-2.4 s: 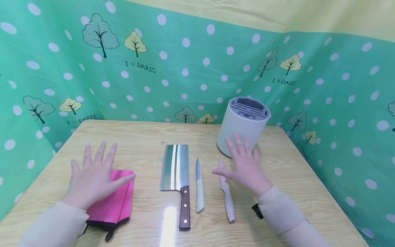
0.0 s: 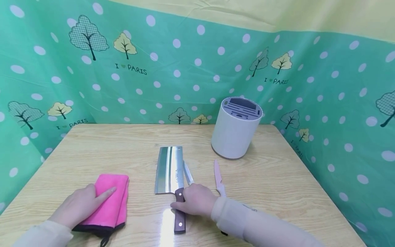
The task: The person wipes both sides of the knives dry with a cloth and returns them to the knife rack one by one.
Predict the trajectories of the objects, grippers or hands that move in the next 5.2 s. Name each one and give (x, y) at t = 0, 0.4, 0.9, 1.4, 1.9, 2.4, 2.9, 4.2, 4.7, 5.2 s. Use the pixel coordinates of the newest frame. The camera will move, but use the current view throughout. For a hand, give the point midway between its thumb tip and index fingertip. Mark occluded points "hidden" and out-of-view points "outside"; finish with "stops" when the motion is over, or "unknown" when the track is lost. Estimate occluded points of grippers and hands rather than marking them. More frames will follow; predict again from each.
pink cloth with black trim: (106, 203) (106, 203) (107, 202) (107, 202) (107, 204) (109, 205) (114, 196) (125, 178) (131, 170) (152, 170)
steel cleaver with brown handle: (171, 178) (171, 177) (172, 177) (174, 175) (175, 173) (173, 172) (175, 171) stops
small knife with white handle: (189, 178) (188, 178) (192, 196) stops
left hand: (101, 195) (102, 196) (101, 193) (100, 189) (104, 194) (109, 191) (115, 180) (126, 162) (133, 150) (155, 152)
right hand: (177, 209) (177, 208) (179, 207) (184, 202) (191, 196) (191, 191) (194, 187) (194, 182) (188, 180) (186, 180)

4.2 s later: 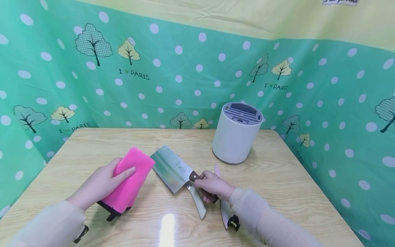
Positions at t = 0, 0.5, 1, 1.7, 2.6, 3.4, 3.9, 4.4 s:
pink cloth with black trim: (127, 181) (134, 172) (156, 172) (173, 182) (174, 182) (171, 178) (167, 177) (162, 174)
steel cleaver with brown handle: (177, 173) (176, 173) (178, 175) (155, 158) (153, 157) (170, 178) (171, 180) (172, 182)
left hand: (128, 166) (135, 153) (157, 156) (177, 170) (173, 171) (168, 168) (164, 166) (159, 162)
right hand: (195, 187) (189, 184) (187, 185) (183, 188) (183, 189) (185, 191) (185, 193) (186, 195)

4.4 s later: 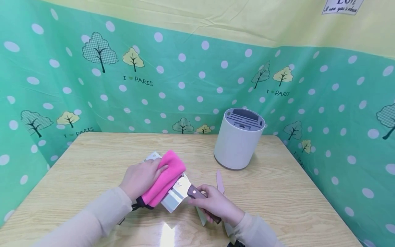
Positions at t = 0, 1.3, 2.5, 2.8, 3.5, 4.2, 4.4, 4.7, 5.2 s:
pink cloth with black trim: (164, 180) (152, 170) (140, 164) (141, 164) (147, 167) (152, 170) (153, 171) (156, 173) (160, 176)
left hand: (162, 168) (149, 160) (132, 155) (133, 156) (142, 156) (148, 159) (149, 161) (151, 162) (155, 166)

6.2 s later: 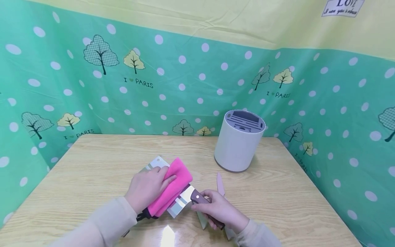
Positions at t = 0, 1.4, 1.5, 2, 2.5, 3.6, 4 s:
pink cloth with black trim: (170, 189) (177, 193) (177, 193) (178, 188) (177, 186) (162, 175) (154, 171)
steel cleaver with brown handle: (176, 193) (162, 169) (162, 169) (159, 163) (157, 163) (177, 186) (176, 188)
left hand: (167, 179) (173, 184) (173, 183) (173, 179) (172, 178) (157, 166) (148, 164)
right hand: (191, 206) (189, 202) (190, 202) (191, 200) (191, 197) (194, 199) (195, 203)

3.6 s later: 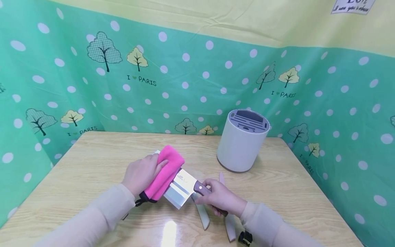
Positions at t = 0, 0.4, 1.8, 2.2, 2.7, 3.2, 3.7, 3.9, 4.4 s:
pink cloth with black trim: (164, 174) (156, 170) (146, 167) (141, 165) (141, 160) (142, 162) (147, 162) stops
steel cleaver with brown handle: (179, 185) (178, 187) (182, 187) (184, 183) (186, 177) (187, 170) (184, 167) (182, 166) (177, 163)
left hand: (159, 165) (150, 163) (136, 159) (131, 155) (130, 150) (128, 146) (132, 150) (132, 149) (139, 143)
right hand: (196, 199) (197, 203) (202, 205) (204, 203) (204, 197) (204, 193) (201, 191) (200, 190) (196, 188)

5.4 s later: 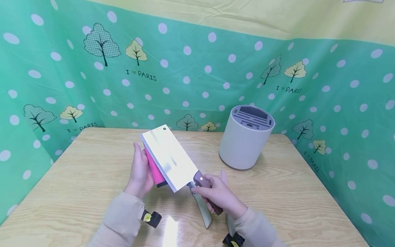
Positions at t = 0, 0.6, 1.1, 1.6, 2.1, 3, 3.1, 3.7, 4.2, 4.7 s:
pink cloth with black trim: (154, 169) (152, 164) (146, 154) (141, 147) (143, 148) (160, 172) (161, 173) (166, 176) (171, 180) (173, 183)
steel cleaver with brown handle: (174, 163) (174, 166) (173, 168) (172, 172) (173, 172) (176, 165) (176, 164) (177, 161) (179, 159) (179, 159)
left hand: (142, 141) (138, 140) (134, 137) (129, 134) (131, 138) (147, 145) (149, 145) (153, 147) (156, 149) (159, 150)
right hand: (192, 191) (193, 194) (193, 195) (193, 199) (195, 200) (193, 193) (193, 192) (192, 190) (196, 189) (197, 188)

